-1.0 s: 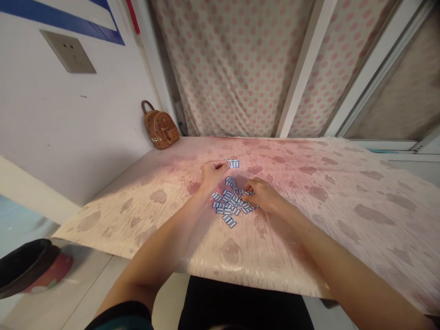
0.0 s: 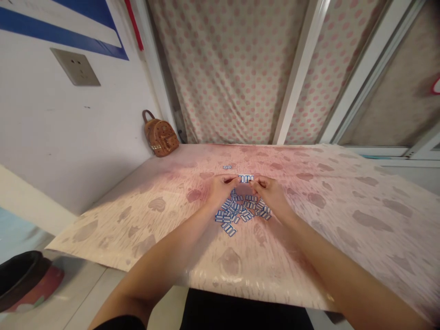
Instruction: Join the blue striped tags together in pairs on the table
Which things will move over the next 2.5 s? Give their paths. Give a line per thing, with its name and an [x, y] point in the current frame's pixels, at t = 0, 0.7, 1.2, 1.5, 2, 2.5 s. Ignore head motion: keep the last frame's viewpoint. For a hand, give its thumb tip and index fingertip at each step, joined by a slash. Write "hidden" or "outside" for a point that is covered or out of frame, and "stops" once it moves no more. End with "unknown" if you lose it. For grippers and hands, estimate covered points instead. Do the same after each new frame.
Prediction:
bunch of blue striped tags: [244, 178] [247, 180] [249, 182] [248, 179] [245, 182] [228, 170]
left hand: [241, 179]/[241, 178] [243, 180]/[245, 179] [245, 179]/[246, 180] [242, 179]/[244, 180] [242, 180]/[240, 182] [223, 165]/[219, 170]
right hand: [251, 181]/[254, 191] [251, 182]/[254, 191] [249, 185]/[243, 176] [248, 183]/[248, 174] [251, 181]/[251, 187] [258, 178]/[254, 181]

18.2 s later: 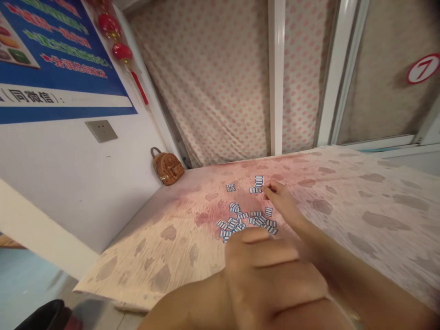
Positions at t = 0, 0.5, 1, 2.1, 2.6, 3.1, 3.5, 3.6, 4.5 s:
bunch of blue striped tags: [258, 184] [258, 185] [257, 184] [247, 198] [250, 200] [248, 196] stops
right hand: [262, 188]/[264, 193] [262, 187]/[264, 193] [263, 187]/[264, 192] [254, 203]/[258, 210] [256, 204]/[258, 211] [256, 196]/[254, 198] [256, 197]/[255, 199] [256, 197]/[255, 199] [252, 200]/[245, 193]

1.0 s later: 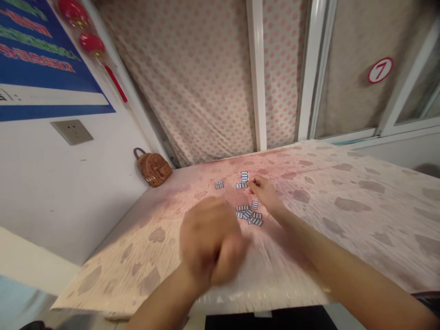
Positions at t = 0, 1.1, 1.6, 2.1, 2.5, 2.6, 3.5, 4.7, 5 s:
bunch of blue striped tags: [243, 180] [235, 194] [238, 196] [235, 192] [236, 193] [236, 193] [236, 191] [225, 188] [221, 186]
right hand: [249, 183]/[250, 187] [242, 199]/[246, 205] [244, 199]/[246, 205] [243, 192]/[242, 194] [243, 192]/[243, 194] [243, 192]/[242, 194] [239, 196]/[233, 189] [259, 195]/[257, 197] [256, 207]/[256, 202]

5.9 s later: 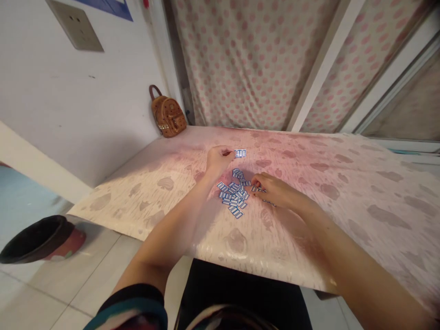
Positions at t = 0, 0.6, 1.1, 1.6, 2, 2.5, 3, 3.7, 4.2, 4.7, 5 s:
bunch of blue striped tags: [241, 153] [242, 155] [254, 168] [258, 169] [259, 169] [261, 167] [253, 162] stops
blue striped tag: [257, 189] [257, 177] [263, 171] hidden hidden hidden hidden hidden hidden hidden hidden
left hand: [234, 153]/[236, 155] [236, 156]/[238, 157] [246, 165]/[248, 167] [254, 168]/[254, 170] [255, 168]/[256, 171] [254, 167]/[255, 170] [247, 162]/[249, 164] stops
right hand: [254, 191]/[251, 188] [260, 177]/[260, 178] [266, 169]/[259, 167] [267, 169]/[266, 163] [266, 168]/[265, 163] [262, 170]/[262, 161] [265, 173]/[263, 169] [262, 194]/[266, 190] [258, 190]/[255, 183] [257, 191]/[261, 190] [258, 188]/[257, 187]

